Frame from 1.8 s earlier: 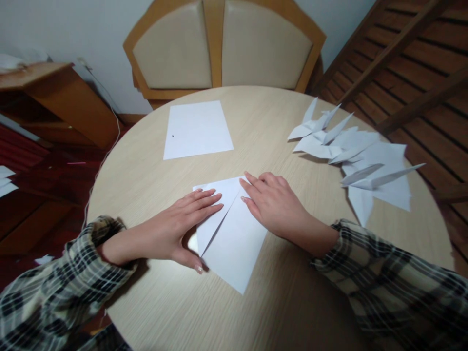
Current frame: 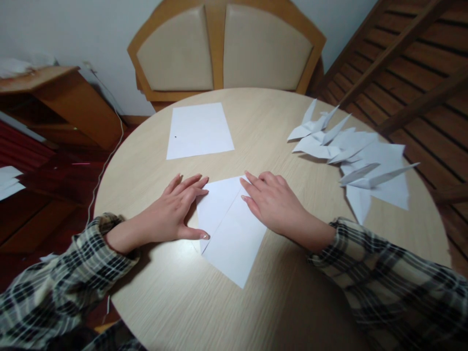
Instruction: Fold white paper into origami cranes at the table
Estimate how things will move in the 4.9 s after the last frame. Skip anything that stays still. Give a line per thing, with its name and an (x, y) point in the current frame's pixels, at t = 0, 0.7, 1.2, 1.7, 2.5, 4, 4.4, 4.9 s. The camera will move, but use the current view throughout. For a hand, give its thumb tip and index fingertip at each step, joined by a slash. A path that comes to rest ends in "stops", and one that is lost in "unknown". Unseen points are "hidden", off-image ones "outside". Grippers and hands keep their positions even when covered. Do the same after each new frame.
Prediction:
left hand: (206, 240)/(208, 194) (207, 234)/(204, 189) (204, 235)/(205, 209) (203, 240)/(203, 214) (201, 252)/(208, 232) (205, 237)/(201, 193) (211, 236)/(212, 189) (219, 226)/(231, 193)

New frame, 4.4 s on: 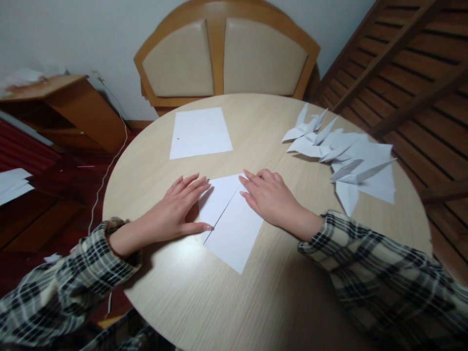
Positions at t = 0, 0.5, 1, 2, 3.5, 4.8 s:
folded white paper sheet: (231, 218) (231, 219) (242, 216) (243, 214) (244, 179) (241, 176)
left hand: (211, 227)/(212, 185) (218, 219)/(230, 189) (235, 215)/(250, 187) (214, 226)/(227, 181) (206, 187)/(209, 188) (211, 173)/(207, 176)
right hand: (244, 193)/(241, 179) (244, 193)/(242, 179) (253, 184)/(250, 184) (253, 186)/(248, 180) (278, 179)/(267, 190) (269, 175)/(274, 178)

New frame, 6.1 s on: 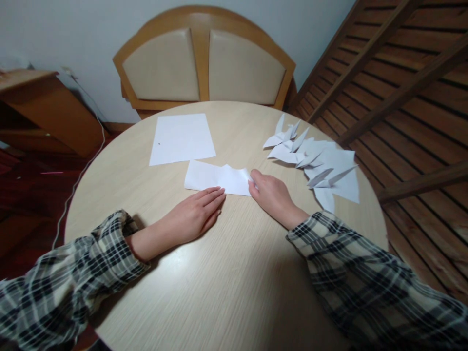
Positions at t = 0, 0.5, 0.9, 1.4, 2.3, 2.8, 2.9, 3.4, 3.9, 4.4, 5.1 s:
left hand: (219, 213)/(229, 198) (210, 195)/(209, 165) (206, 192)/(193, 154) (203, 185)/(187, 149) (203, 183)/(204, 154) (206, 181)/(214, 162) (209, 184)/(215, 180) (216, 203)/(225, 189) (227, 214)/(228, 191) (227, 213)/(228, 192) (214, 212)/(208, 190)
right hand: (252, 182)/(251, 181) (252, 182)/(253, 182) (252, 182)/(255, 185) (249, 190)/(254, 192) (251, 189)/(251, 193) (251, 189)/(253, 184) (251, 188)/(252, 178) (259, 186)/(252, 164) (266, 187)/(259, 170) (229, 211)/(227, 191) (233, 205)/(229, 192)

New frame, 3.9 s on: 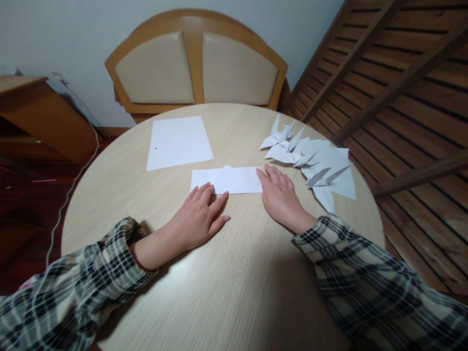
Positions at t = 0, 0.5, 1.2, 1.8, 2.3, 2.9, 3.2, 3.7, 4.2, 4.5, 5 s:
folded white paper sheet: (227, 180) (228, 180) (228, 180) (228, 181) (228, 181) (228, 180) (233, 184) (237, 192) stops
left hand: (228, 217)/(228, 194) (228, 216)/(228, 195) (215, 216)/(208, 193) (219, 214)/(219, 194) (218, 214)/(218, 196) (219, 213)/(218, 194) (219, 215)/(221, 197) (215, 222)/(228, 207) stops
right hand: (266, 188)/(258, 172) (230, 214)/(227, 194) (234, 208)/(229, 194) (231, 210)/(226, 194) (236, 207)/(234, 194) (269, 205)/(266, 195) (255, 209)/(247, 203) (239, 213)/(232, 211) (246, 219)/(241, 216) stops

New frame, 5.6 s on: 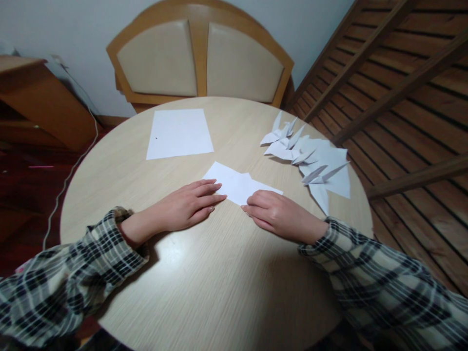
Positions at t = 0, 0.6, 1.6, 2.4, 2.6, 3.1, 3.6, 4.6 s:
folded white paper sheet: (239, 188) (227, 172) (226, 175) (227, 176) (227, 176) (231, 193) (226, 197) (215, 201)
left hand: (212, 210)/(226, 198) (212, 202)/(220, 184) (212, 201)/(219, 184) (212, 201)/(220, 184) (212, 202)/(219, 184) (217, 206)/(223, 194) (213, 204)/(222, 197) (214, 198)/(225, 186)
right hand: (250, 216)/(244, 213) (230, 195)/(228, 197) (244, 204)/(238, 206) (258, 214)/(247, 213) (264, 215)/(255, 214) (244, 205)/(231, 199) (240, 210)/(228, 202) (237, 195)/(228, 197)

